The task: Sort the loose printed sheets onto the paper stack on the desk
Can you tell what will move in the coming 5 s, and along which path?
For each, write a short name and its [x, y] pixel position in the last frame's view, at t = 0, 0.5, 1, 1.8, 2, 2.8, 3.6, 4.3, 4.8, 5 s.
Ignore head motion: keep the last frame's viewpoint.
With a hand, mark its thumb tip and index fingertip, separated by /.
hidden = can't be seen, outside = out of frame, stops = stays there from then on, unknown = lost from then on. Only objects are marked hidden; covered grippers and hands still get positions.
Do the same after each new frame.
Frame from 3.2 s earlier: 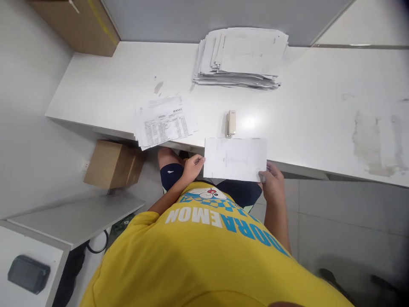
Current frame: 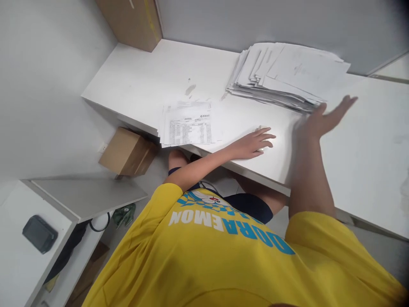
sheet printed with a table: [189, 129] [189, 129] [195, 145] [233, 151] [230, 154] [232, 157] hidden hidden hidden hidden
white sheet with faint print: hidden hidden [188, 122] [191, 124] [187, 126] [206, 142] [222, 147] [276, 167] [277, 172] [278, 177]
left hand: [265, 153]/[272, 147] [230, 154]/[240, 143] [195, 159]/[201, 159] [188, 145]/[193, 138] [180, 141]/[184, 139] [198, 161]/[203, 159] [192, 159]/[194, 150] [246, 165]/[254, 155] [242, 166]/[248, 157] [235, 162]/[242, 155]
right hand: [330, 103]/[354, 95] [324, 163]/[324, 155] [206, 171]/[201, 169] [244, 165]/[248, 156] [248, 167]/[255, 155] [235, 165]/[240, 156] [238, 165]/[237, 164] [295, 177]/[299, 172] [298, 176]/[303, 170] [305, 180]/[302, 177]

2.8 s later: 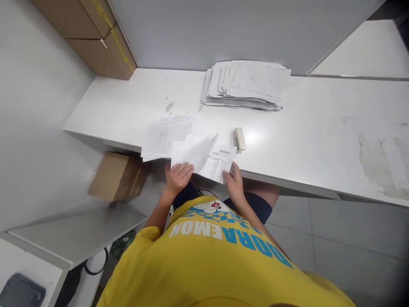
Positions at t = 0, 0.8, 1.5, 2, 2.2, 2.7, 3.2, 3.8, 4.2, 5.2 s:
white sheet with faint print: [192, 153] [208, 155] [258, 164] [260, 168] [262, 172] [264, 174] [257, 169] [259, 168] [259, 168] [264, 174]
left hand: [189, 172]/[194, 170] [184, 172]/[184, 163] [232, 167]/[237, 157] [229, 170]/[232, 160] [222, 167]/[226, 159] [222, 176]/[229, 172] [219, 173]/[228, 164] [218, 175]/[228, 169] [219, 174]/[227, 168] [229, 155]/[232, 146]
right hand: [224, 169]/[227, 160] [226, 169]/[225, 168] [277, 169]/[279, 164] [278, 168]/[281, 162] [285, 170]/[282, 168] [290, 170]/[281, 168] [282, 167]/[277, 166] [282, 168]/[277, 166] [281, 168]/[276, 167] [290, 177]/[287, 177]

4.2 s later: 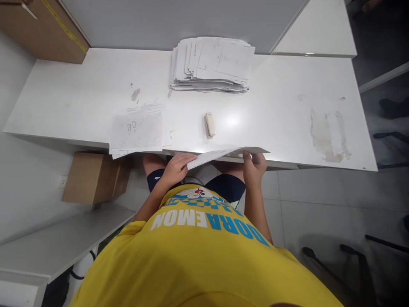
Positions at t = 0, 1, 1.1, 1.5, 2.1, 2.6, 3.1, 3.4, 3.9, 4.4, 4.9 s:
white sheet with faint print: [224, 154] [232, 158] [233, 155] [235, 147] [235, 144] [260, 60] [223, 58] stops
white sheets with small drawings: [136, 130] [136, 130] [136, 130] [136, 130] [136, 130] [136, 130] [136, 130] [136, 130] [139, 135] [142, 141] [174, 157]
left hand: [191, 165]/[198, 158] [199, 145]/[202, 135] [204, 141]/[207, 130] [213, 139]/[219, 128] [209, 137]/[214, 126] [210, 138]/[214, 124] [211, 140]/[216, 126] [210, 139]/[215, 121] [151, 157]/[157, 150] [158, 157]/[161, 158] [187, 179]/[190, 180]
right hand: [245, 151]/[242, 151] [255, 158]/[253, 158] [255, 156]/[254, 156] [256, 148]/[255, 148] [253, 143]/[251, 143] [281, 72]/[283, 73] [262, 81]/[252, 86] [258, 130]/[255, 128] [252, 157]/[258, 145] [251, 156]/[259, 145] [201, 166]/[194, 165]

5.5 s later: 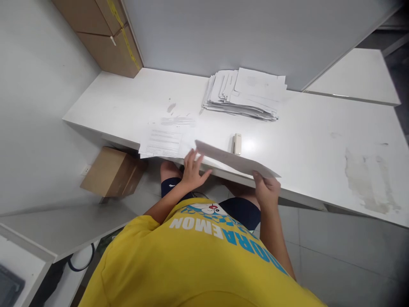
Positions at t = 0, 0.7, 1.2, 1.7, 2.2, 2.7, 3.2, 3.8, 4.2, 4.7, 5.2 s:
white sheets with small drawings: [236, 159] [238, 152] [243, 158] [239, 158] [238, 158] [242, 167] [245, 161] [242, 167] [241, 164] [242, 165] [244, 170]
left hand: [211, 170]/[205, 154] [207, 149]/[203, 157] [207, 149]/[210, 154] [211, 152]/[213, 148] [207, 160]/[209, 155] [212, 163]/[214, 157] [211, 163]/[212, 156] [210, 159]/[212, 157] [205, 155]/[207, 154] [206, 157]/[209, 157] [208, 158]/[210, 157]
right hand: [253, 172]/[250, 174] [259, 164]/[255, 163] [264, 166]/[259, 166] [261, 173]/[263, 169] [263, 173]/[266, 174] [263, 171]/[264, 168] [260, 174]/[263, 169] [263, 174]/[264, 173] [260, 173]/[262, 169] [260, 173]/[262, 171] [261, 177]/[263, 177]

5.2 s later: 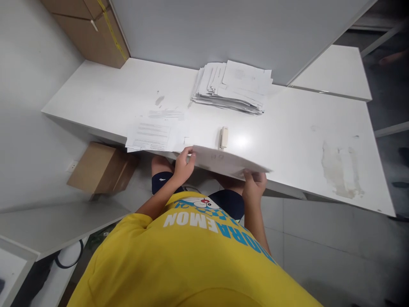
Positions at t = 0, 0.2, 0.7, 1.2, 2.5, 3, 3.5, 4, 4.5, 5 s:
white sheets with small drawings: [228, 162] [230, 169] [244, 163] [241, 161] [247, 79] stops
sheet with lines of text: [150, 135] [150, 135] [150, 135] [150, 135] [150, 135] [168, 146] [210, 161] [212, 164] [212, 163] hidden
white sheet with faint print: hidden hidden hidden hidden hidden [143, 136] [158, 135] [164, 131] [170, 132] [211, 157]
left hand: [194, 152]/[197, 150] [197, 148]/[199, 146] [226, 148]/[234, 141] [222, 146]/[230, 143] [191, 150]/[190, 137] [179, 162]/[188, 157] [162, 151]/[167, 145] [165, 146]/[167, 147] [176, 149]/[176, 149] [201, 179]/[205, 174]
right hand: [245, 169]/[247, 169] [249, 176]/[252, 173] [262, 171]/[264, 166] [260, 168]/[262, 165] [235, 182]/[241, 168] [209, 171]/[204, 165] [222, 172]/[220, 170] [226, 172]/[223, 171] [226, 169]/[224, 169] [226, 168]/[225, 167]

